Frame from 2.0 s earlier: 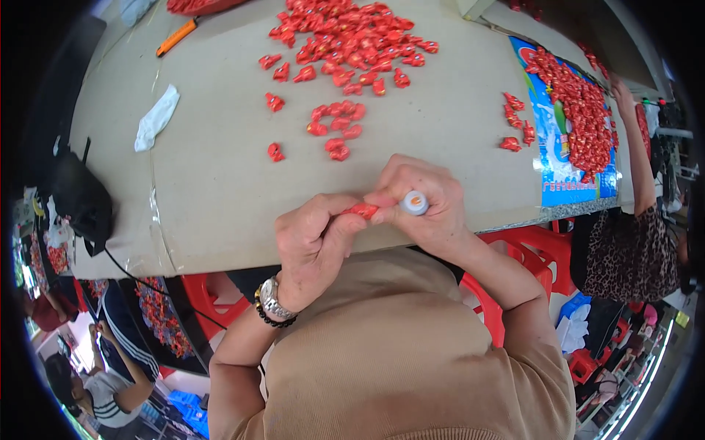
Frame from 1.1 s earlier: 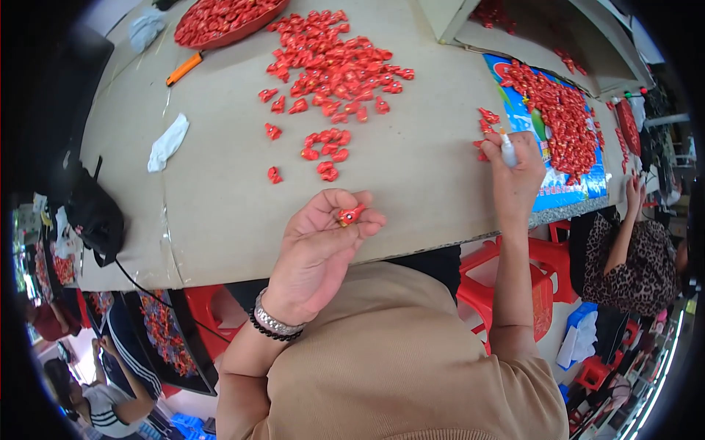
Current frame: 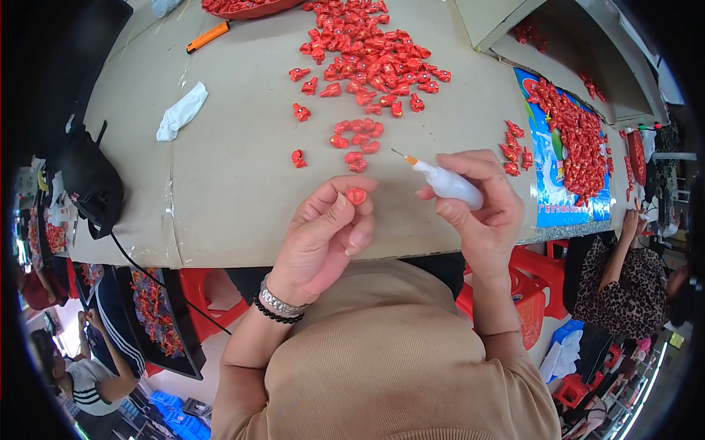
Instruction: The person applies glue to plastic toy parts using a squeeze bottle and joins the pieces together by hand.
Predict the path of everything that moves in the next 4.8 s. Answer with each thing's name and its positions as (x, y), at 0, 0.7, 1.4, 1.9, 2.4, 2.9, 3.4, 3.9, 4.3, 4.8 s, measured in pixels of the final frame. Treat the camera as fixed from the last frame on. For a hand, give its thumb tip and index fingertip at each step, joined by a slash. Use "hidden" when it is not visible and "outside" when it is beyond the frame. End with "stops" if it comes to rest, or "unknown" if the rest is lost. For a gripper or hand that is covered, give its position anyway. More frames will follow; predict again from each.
white squeeze glue bottle: (449, 185) (449, 223) (436, 221) (438, 218) (440, 217) (440, 222) (440, 219) (442, 209) (445, 204) (436, 212)
left hand: (344, 192)/(367, 181) (347, 200)/(371, 199) (348, 203)/(375, 205) (347, 204)/(368, 203) (349, 206)/(360, 193) (353, 209)/(352, 189) (353, 210)/(352, 192) (351, 211)/(350, 189) (350, 208)/(353, 191) (354, 205)/(361, 192)
right hand: (430, 203)/(447, 166) (444, 235)/(464, 221) (424, 235)/(444, 223) (427, 230)/(447, 219) (432, 231)/(455, 219) (433, 237)/(454, 225) (431, 234)/(452, 222) (449, 220)/(462, 204) (453, 213)/(462, 197) (439, 223)/(453, 206)

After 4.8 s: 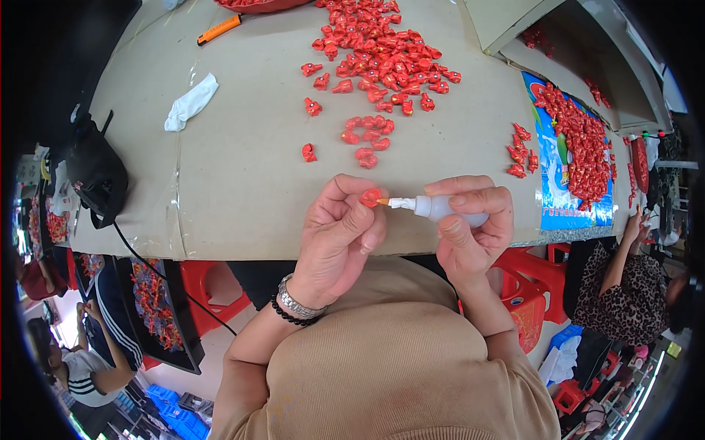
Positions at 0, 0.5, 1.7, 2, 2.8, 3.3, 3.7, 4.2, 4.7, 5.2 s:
white squeeze glue bottle: (445, 209) (446, 210) (446, 209) (455, 205) (473, 167) (403, 169) (409, 169) (450, 192) (443, 219) (434, 225)
red plastic toy head: (371, 197) (372, 199) (371, 200) (369, 198) (368, 205) (351, 227) (342, 205) (361, 193) (366, 197) (368, 199)
red plastic toy body: hidden hidden hidden (369, 163) (369, 163) (365, 164) (375, 160) (391, 186) (387, 194) (376, 201)
left hand: (364, 200)/(371, 188) (364, 201)/(373, 192) (366, 205)/(372, 190) (362, 201)/(371, 188) (349, 203)/(371, 201) (333, 225)/(357, 222) (329, 209)/(345, 202) (341, 198)/(353, 189) (354, 202)/(358, 186) (359, 205)/(361, 194)
right hand: (448, 220)/(462, 204) (452, 223)/(465, 205) (447, 222)/(463, 207) (456, 219)/(470, 205) (464, 175)/(485, 148) (390, 165)/(388, 154) (399, 162)/(395, 153) (402, 192)/(411, 178) (396, 204)/(404, 188) (385, 212)/(397, 197)

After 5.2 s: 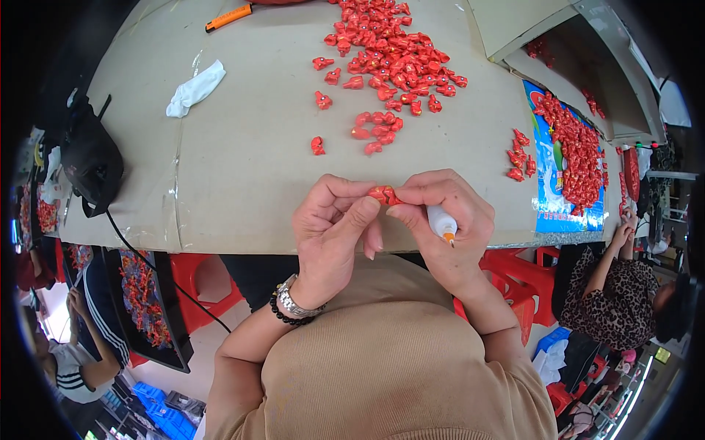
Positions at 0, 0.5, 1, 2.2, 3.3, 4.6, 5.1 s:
white squeeze glue bottle: (442, 222) (439, 212) (428, 227) (429, 216) (567, 180) (442, 173) (465, 183)
red plastic toy head: (378, 195) (381, 204) (378, 219) (379, 206) hidden hidden hidden
red plastic toy body: (391, 196) (394, 207) (393, 217) (395, 204) hidden hidden hidden
bunch of red plastic toy bodies: (378, 129) (378, 129) (378, 129) (378, 129) (391, 136) (376, 157) (376, 157)
red plastic toy head: (317, 145) (317, 145) (317, 145) (317, 145) hidden (327, 127) (394, 188)
left hand: (368, 200)/(371, 190) (374, 209)/(375, 202) (370, 222)/(372, 216) (379, 214)/(371, 204) (393, 165)/(389, 140) (325, 138)/(316, 125) (380, 192)/(387, 182)
right hand: (394, 209)/(407, 194) (388, 223)/(401, 204) (384, 233)/(395, 220) (383, 224)/(396, 208) (548, 165)/(553, 158) (433, 174)/(435, 159) (452, 191)/(458, 170)

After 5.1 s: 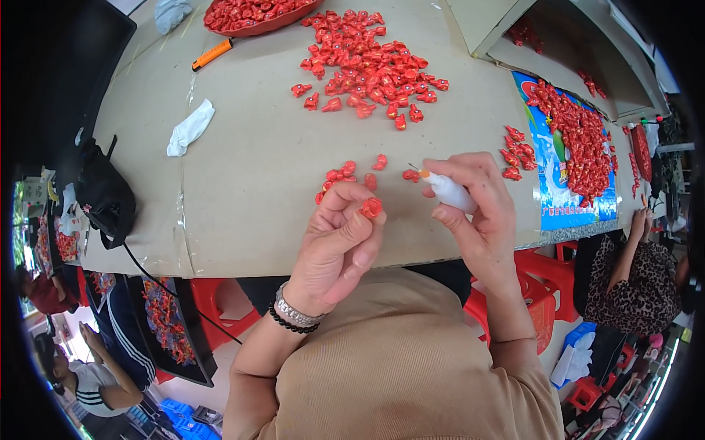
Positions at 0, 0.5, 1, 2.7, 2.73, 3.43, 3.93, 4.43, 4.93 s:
white squeeze glue bottle: (449, 191) (443, 216) (436, 215) (439, 217) (440, 217) (434, 225) (436, 221) stops
red plastic toy head: (371, 207) (359, 207) (362, 207) (355, 207) stops
left hand: (358, 213)/(367, 201) (341, 206)/(366, 206) (345, 206)/(366, 206) (354, 214)/(350, 200) (354, 214)/(349, 199) (351, 214)/(336, 200) (353, 215)/(342, 202) (351, 216)/(348, 205) (339, 207)/(355, 203)
right hand: (438, 202)/(440, 179) (436, 228)/(455, 211) (434, 222)/(444, 209) (436, 224)/(448, 210) (437, 224)/(450, 210) (430, 232)/(444, 217) (433, 228)/(448, 213) stops

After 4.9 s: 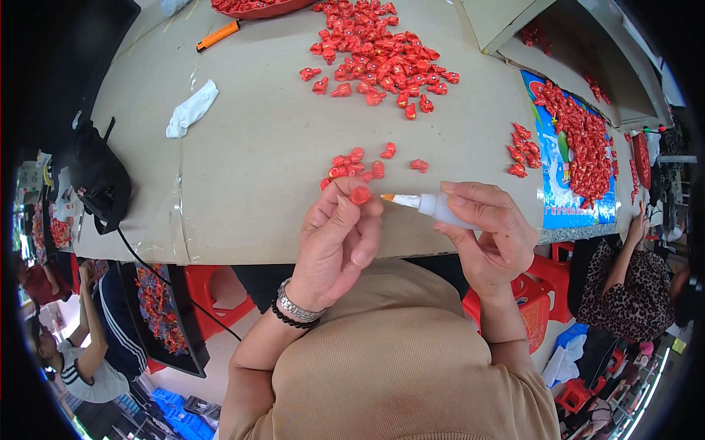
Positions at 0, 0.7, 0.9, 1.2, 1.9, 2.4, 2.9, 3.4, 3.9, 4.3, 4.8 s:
white squeeze glue bottle: (445, 209) (440, 206) (449, 202) (479, 167) (445, 170) (455, 213) (450, 220) (451, 227) (447, 218) (450, 200) (443, 229)
red plastic toy head: (360, 195) (366, 198) (365, 197) (357, 200) (364, 206) (373, 213) (382, 221) (392, 234) (392, 228) (386, 205) (384, 216)
red plastic toy body: (419, 165) (419, 165) (419, 165) (419, 165) (421, 164) (401, 217) (394, 222) (396, 230) (396, 223) (399, 204) (395, 217)
left hand: (346, 194)/(362, 190) (351, 197)/(368, 191) (350, 197)/(367, 192) (337, 197)/(359, 198) (343, 199)/(366, 206) (372, 219)/(368, 202) (384, 229)/(378, 210) (391, 240)/(382, 230) (394, 232)/(386, 226) (380, 207)/(381, 208) (372, 209)/(372, 223)
right hand: (439, 216)/(457, 202) (433, 216)/(451, 200) (438, 213)/(458, 196) (464, 179)/(475, 145) (429, 171)/(431, 157) (411, 217)/(414, 201) (402, 224)/(408, 207) (403, 233)/(415, 221) (399, 230)/(411, 219) (404, 213)/(411, 196) (396, 224)/(405, 213)

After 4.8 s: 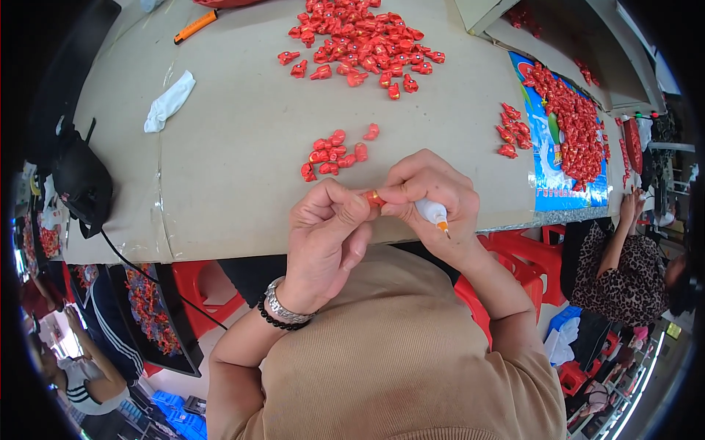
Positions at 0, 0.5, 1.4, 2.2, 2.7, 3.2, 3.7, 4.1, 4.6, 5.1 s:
white squeeze glue bottle: (432, 211) (431, 211) (549, 146) (557, 160) (498, 155) (444, 158) (468, 175) (452, 193) (442, 192) (437, 193)
handful of red plastic toy heads: hidden (305, 61) hidden (255, 91) (303, 183) (329, 220) (319, 237) (322, 240) hidden hidden
left hand: (355, 192)/(356, 208) (362, 195)/(363, 203) (347, 82)/(308, 38) (270, 86)/(257, 84) (293, 139)/(324, 129) (325, 177)/(358, 156) (324, 188)/(343, 173) (328, 194)/(343, 184) (333, 194)/(348, 186) (333, 194)/(344, 182)
right hand: (382, 207)/(391, 195) (381, 208)/(389, 197) (534, 137)/(537, 134) (532, 136)/(537, 131) (455, 153)/(465, 127) (426, 173)/(437, 129) (455, 196)/(478, 160) (451, 218)/(463, 180) (432, 214)/(447, 184) (428, 214)/(441, 187)

